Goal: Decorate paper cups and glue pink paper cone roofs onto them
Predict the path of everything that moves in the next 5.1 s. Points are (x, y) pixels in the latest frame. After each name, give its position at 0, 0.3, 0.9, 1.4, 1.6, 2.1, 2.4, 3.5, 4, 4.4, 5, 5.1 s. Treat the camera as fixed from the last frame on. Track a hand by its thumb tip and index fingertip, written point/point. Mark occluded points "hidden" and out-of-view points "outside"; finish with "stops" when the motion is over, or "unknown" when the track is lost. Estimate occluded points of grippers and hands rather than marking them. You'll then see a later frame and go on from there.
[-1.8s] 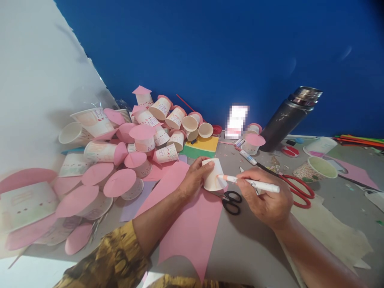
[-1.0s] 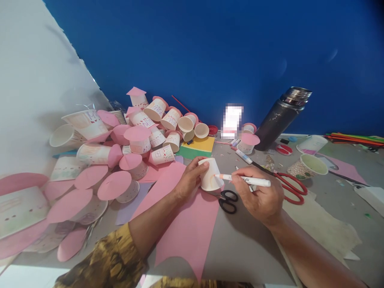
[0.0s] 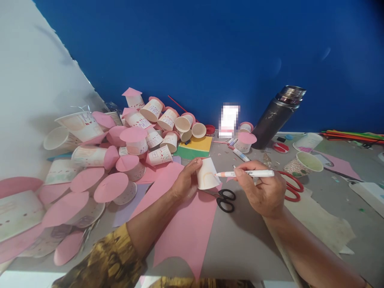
white marker with peach tip: (246, 174) (245, 177) (243, 173) (243, 173) (243, 176) (244, 174) (245, 174) (251, 172) (235, 188) (236, 186) stops
right hand: (239, 168)/(237, 175) (237, 172)/(237, 179) (235, 169)/(234, 175) (236, 169)/(235, 175) (236, 170)/(236, 177) (237, 170)/(236, 176) (237, 170)/(236, 175) (243, 168)/(240, 173) (225, 185)/(224, 189) (226, 183)/(226, 188) (229, 179)/(226, 184) (228, 180)/(227, 186)

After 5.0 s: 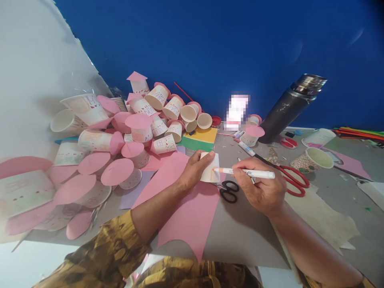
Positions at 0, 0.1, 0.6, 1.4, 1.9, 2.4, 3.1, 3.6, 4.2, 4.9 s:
white marker with peach tip: (245, 172) (244, 174) (244, 174) (252, 171) (248, 174) (249, 174) (242, 181) (244, 181) (250, 175) (245, 178)
left hand: (214, 151)/(210, 159) (214, 151)/(211, 160) (214, 151)/(210, 161) (211, 149)/(213, 160) (212, 152)/(214, 160) (213, 152)/(214, 161) (216, 154)/(213, 163) (214, 153)/(213, 163) (210, 149)/(213, 162) (205, 145)/(206, 157)
right hand: (236, 169)/(233, 174) (236, 170)/(233, 176) (238, 170)/(234, 176) (242, 169)/(240, 175) (238, 173)/(237, 179) (240, 172)/(237, 178) (234, 178)/(231, 183) (238, 175)/(234, 181) (241, 172)/(239, 179) (240, 176)/(235, 176)

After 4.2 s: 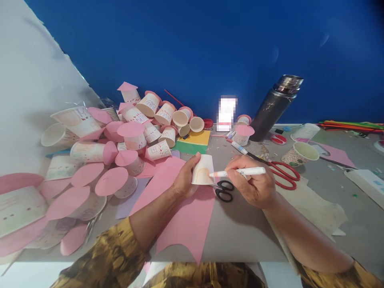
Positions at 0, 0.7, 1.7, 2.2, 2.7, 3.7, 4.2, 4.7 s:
white paper cup with peach drawing: (203, 170) (200, 166) (203, 169) (201, 161) (193, 158) (191, 157) (194, 157) (194, 158)
white marker with peach tip: (238, 173) (232, 177) (227, 175) (252, 135) (209, 155) stops
white marker with dark purple end: (241, 172) (241, 172) (241, 172) (241, 172) (240, 168) (238, 161) (237, 160) (235, 156)
left hand: (201, 151)/(206, 163) (197, 148)/(200, 160) (202, 151)/(200, 163) (191, 147)/(204, 150) (185, 144)/(197, 147) (184, 144)/(196, 147) (184, 146)/(197, 147) (186, 147)/(197, 149)
right hand: (230, 171)/(229, 178) (229, 175)/(225, 175) (225, 173)/(223, 175) (247, 141)/(245, 139) (231, 169)/(218, 160) (239, 168)/(238, 165) (240, 168)/(240, 166) (236, 162)/(241, 166)

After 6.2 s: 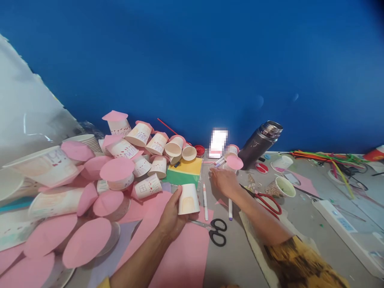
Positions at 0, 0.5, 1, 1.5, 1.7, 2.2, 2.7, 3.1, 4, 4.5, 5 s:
white paper cup with peach drawing: (189, 200) (189, 199) (190, 192) (193, 202) (197, 198) (197, 198) (202, 213) (205, 225) (193, 203) stops
white marker with lavender end: (220, 162) (221, 168) (223, 175) (216, 195) (212, 205) (207, 201) (213, 201) (238, 177) (231, 206) (225, 214) (227, 215)
lavender marker cap: hidden hidden (232, 162) (227, 180) (223, 187) (248, 173) (219, 191) stops
left hand: (182, 185)/(193, 188) (183, 185)/(193, 188) (190, 188)/(187, 180) (197, 200)/(192, 189) (215, 216)/(213, 212) (206, 209)/(205, 226) (209, 210)/(207, 227) (181, 234)/(215, 220) (187, 190)/(202, 194) (187, 192)/(197, 196) (186, 191)/(200, 194)
right hand: (212, 174)/(213, 173) (208, 172)/(210, 165) (231, 161)/(228, 160) (226, 180)/(225, 180) (225, 186)/(224, 185) (246, 170)/(239, 175) (216, 208)/(205, 203) (238, 175)/(233, 177) (225, 208)/(223, 206) (220, 215)/(216, 215) (222, 213)/(218, 214)

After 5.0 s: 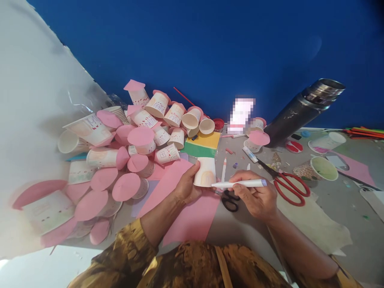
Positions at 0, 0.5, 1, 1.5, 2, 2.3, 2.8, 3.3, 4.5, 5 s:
white paper cup with peach drawing: (205, 173) (207, 175) (208, 176) (207, 176) (207, 175) (209, 176) (202, 167) stops
white marker with lavender end: (239, 184) (239, 183) (238, 185) (241, 184) (243, 185) (250, 176) (243, 157) (238, 163) (237, 167) (244, 164)
left hand: (200, 159)/(214, 164) (202, 161)/(215, 165) (206, 164)/(214, 163) (204, 163)/(213, 166) (202, 162)/(216, 166) (202, 162)/(218, 166) (195, 156)/(207, 159) (196, 158)/(208, 160) (192, 155)/(207, 162) (192, 156)/(208, 162)
right hand: (233, 182)/(230, 182) (233, 185)/(229, 183) (232, 186)/(225, 185) (236, 184)/(231, 184) (237, 184)/(233, 185) (247, 174)/(240, 174) (249, 166)/(238, 152) (246, 168)/(237, 156) (242, 160)/(236, 160) (249, 161)/(247, 161)

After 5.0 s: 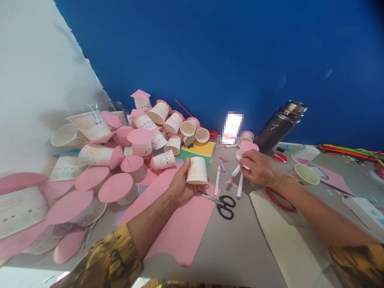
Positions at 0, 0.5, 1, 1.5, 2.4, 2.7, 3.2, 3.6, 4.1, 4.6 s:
white paper cup with peach drawing: (197, 171) (201, 180) (203, 182) stops
white marker with lavender end: (238, 169) (244, 177) (237, 183) (237, 183) (234, 185) (234, 185) (236, 182) (238, 181) stops
left hand: (189, 157)/(203, 165) (198, 164)/(210, 168) (201, 166)/(213, 171) (203, 167)/(215, 171) (202, 166)/(212, 174) (202, 167)/(213, 173) (202, 167)/(214, 172) stops
right hand: (242, 165)/(240, 165) (231, 174)/(229, 173) (227, 181)/(225, 181) (228, 180)/(225, 180) (225, 183)/(222, 183) (225, 183)/(223, 183) (227, 179)/(225, 179) (229, 178)/(227, 179) stops

